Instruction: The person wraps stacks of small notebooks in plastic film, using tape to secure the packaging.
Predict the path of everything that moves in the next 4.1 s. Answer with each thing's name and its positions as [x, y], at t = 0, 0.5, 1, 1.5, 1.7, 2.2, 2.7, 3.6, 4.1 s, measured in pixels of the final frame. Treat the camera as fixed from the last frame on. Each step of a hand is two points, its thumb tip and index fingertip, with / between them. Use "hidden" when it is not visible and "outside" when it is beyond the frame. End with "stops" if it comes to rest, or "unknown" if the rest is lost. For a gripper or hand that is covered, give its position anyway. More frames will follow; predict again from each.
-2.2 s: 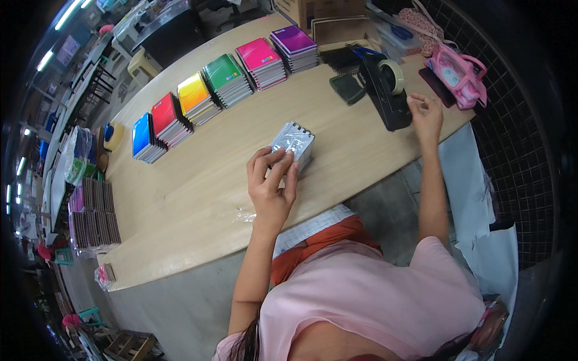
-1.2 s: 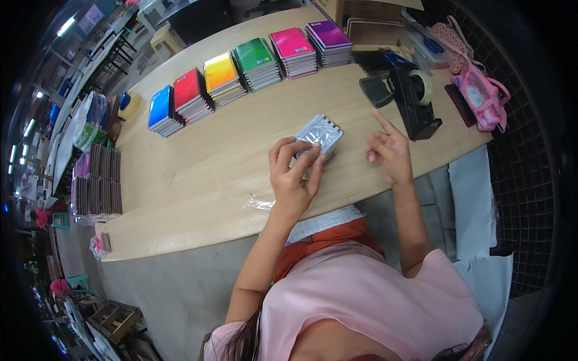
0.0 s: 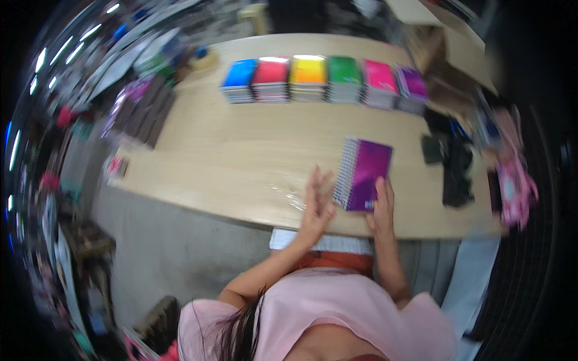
plastic-wrapped notebook pack with purple cover: [363, 174] [189, 137] [148, 59] [149, 76] [153, 75] [152, 74] [146, 70] stops
left hand: [336, 204]/[313, 168] [169, 154]/[172, 151] [143, 60]/[132, 60] [149, 69]/[144, 71] [151, 79]/[146, 75] [149, 79]/[146, 73] [125, 83]/[120, 21] [282, 222]/[301, 181] [242, 79]/[246, 73]
right hand: [379, 178]/[369, 171] [310, 206]/[318, 176] [315, 218]/[315, 197] [316, 219]/[316, 199] [315, 218]/[317, 199] [314, 217]/[313, 197] [306, 214]/[308, 195] [422, 289]/[378, 302] [338, 227]/[320, 198]

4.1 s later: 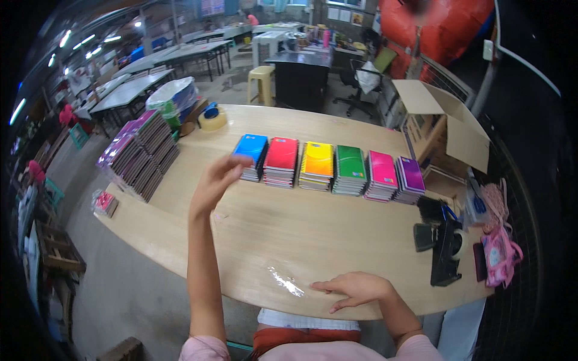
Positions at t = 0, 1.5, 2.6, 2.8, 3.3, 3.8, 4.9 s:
blue spiral notebook: [251, 148] [233, 142] [319, 216] [350, 251] hidden hidden hidden
green spiral notebook: [350, 163] [350, 163] [349, 183] [328, 246] [322, 223] [327, 226] hidden
pink spiral notebook: [382, 169] [382, 169] [382, 169] [382, 169] [374, 165] [362, 209] [326, 221]
left hand: [244, 170]/[248, 161] [230, 141]/[232, 139] [316, 210]/[324, 208] [310, 210]/[338, 216] [318, 215]/[326, 213] [318, 210]/[329, 209] [323, 220]/[332, 215]
right hand: [330, 314]/[312, 288] [315, 232]/[313, 208] [352, 190]/[344, 173] [330, 231]/[320, 222] [382, 166]/[388, 158] [373, 206]/[362, 188] [295, 155]/[290, 151]

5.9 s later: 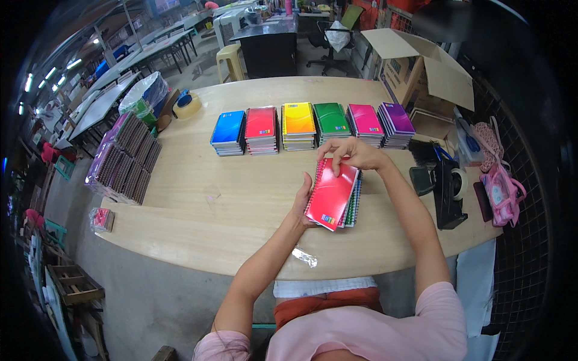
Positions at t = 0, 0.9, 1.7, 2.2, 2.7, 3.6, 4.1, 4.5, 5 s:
blue spiral notebook: hidden hidden hidden hidden [391, 221] [404, 210] [412, 213] [407, 214] [414, 175]
pink spiral notebook: [312, 172] [310, 160] [306, 161] [308, 167] hidden hidden hidden hidden hidden
red spiral notebook: [331, 194] [324, 184] hidden hidden hidden hidden hidden hidden hidden
yellow spiral notebook: [298, 118] [315, 118] [324, 186] [333, 189] hidden hidden hidden hidden hidden
purple spiral notebook: [397, 118] [397, 118] [393, 115] [338, 159] hidden hidden hidden hidden hidden
left hand: [315, 177]/[339, 177] [310, 172]/[323, 171] [321, 181]/[329, 177] [315, 179]/[332, 175] [356, 238]/[362, 208] [369, 218]/[357, 182] [374, 219]/[360, 187] [378, 217]/[362, 189] [382, 206]/[367, 177]
right hand: [342, 168]/[339, 172] [337, 131]/[328, 117] [395, 128]/[397, 119] [361, 188]/[355, 168] [410, 204]/[381, 195] [369, 223]/[386, 186] [378, 220]/[403, 181] [374, 213]/[389, 190] [382, 158]/[392, 158]

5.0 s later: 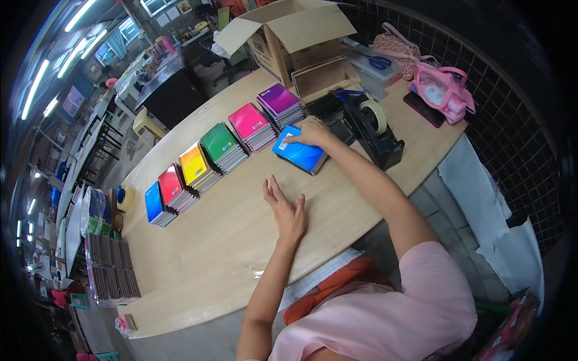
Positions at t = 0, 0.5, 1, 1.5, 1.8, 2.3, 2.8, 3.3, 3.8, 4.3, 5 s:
clear plastic film sheet: hidden [376, 81] [364, 84] [350, 62] [329, 89] [338, 99] [339, 110] [312, 133] [227, 186] [240, 224] [240, 227]
bunch of clear plastic film sheets: [372, 79] [378, 78] [366, 81] [356, 62] [340, 82] [354, 85] [358, 97] [355, 72] [373, 79] [368, 79] [360, 45]
left hand: [301, 191]/[270, 175] [302, 196]/[284, 177] [298, 200]/[287, 184] [300, 186]/[288, 168] [312, 120]/[321, 130] [339, 110]/[324, 110] [322, 99]/[322, 108] [300, 105]/[311, 115] [186, 225]/[192, 225] [197, 250]/[206, 255] [201, 249]/[207, 252]
right hand: [285, 143]/[299, 133] [382, 83]/[386, 85] [380, 95]/[382, 93] [370, 72]/[367, 66] [344, 108]/[334, 104] [355, 72]/[363, 66] [356, 95]/[352, 89] [379, 68]/[377, 67] [400, 86]/[408, 86] [357, 70]/[372, 76] [381, 57]/[380, 46]

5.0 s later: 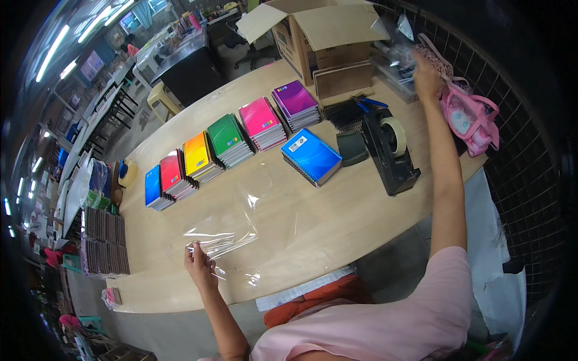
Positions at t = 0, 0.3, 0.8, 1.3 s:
clear plastic film sheet: [237, 226] [253, 230] [237, 239] [262, 231]
bunch of clear plastic film sheets: [397, 52] [392, 82] [381, 89] [381, 89]
left hand: [194, 242]/[199, 245] [205, 247]/[205, 245] [226, 272]/[223, 264] [286, 271]/[266, 232]
right hand: [417, 69]/[418, 57] [411, 89]/[405, 79] [276, 259]/[278, 229] [294, 212]/[276, 194]

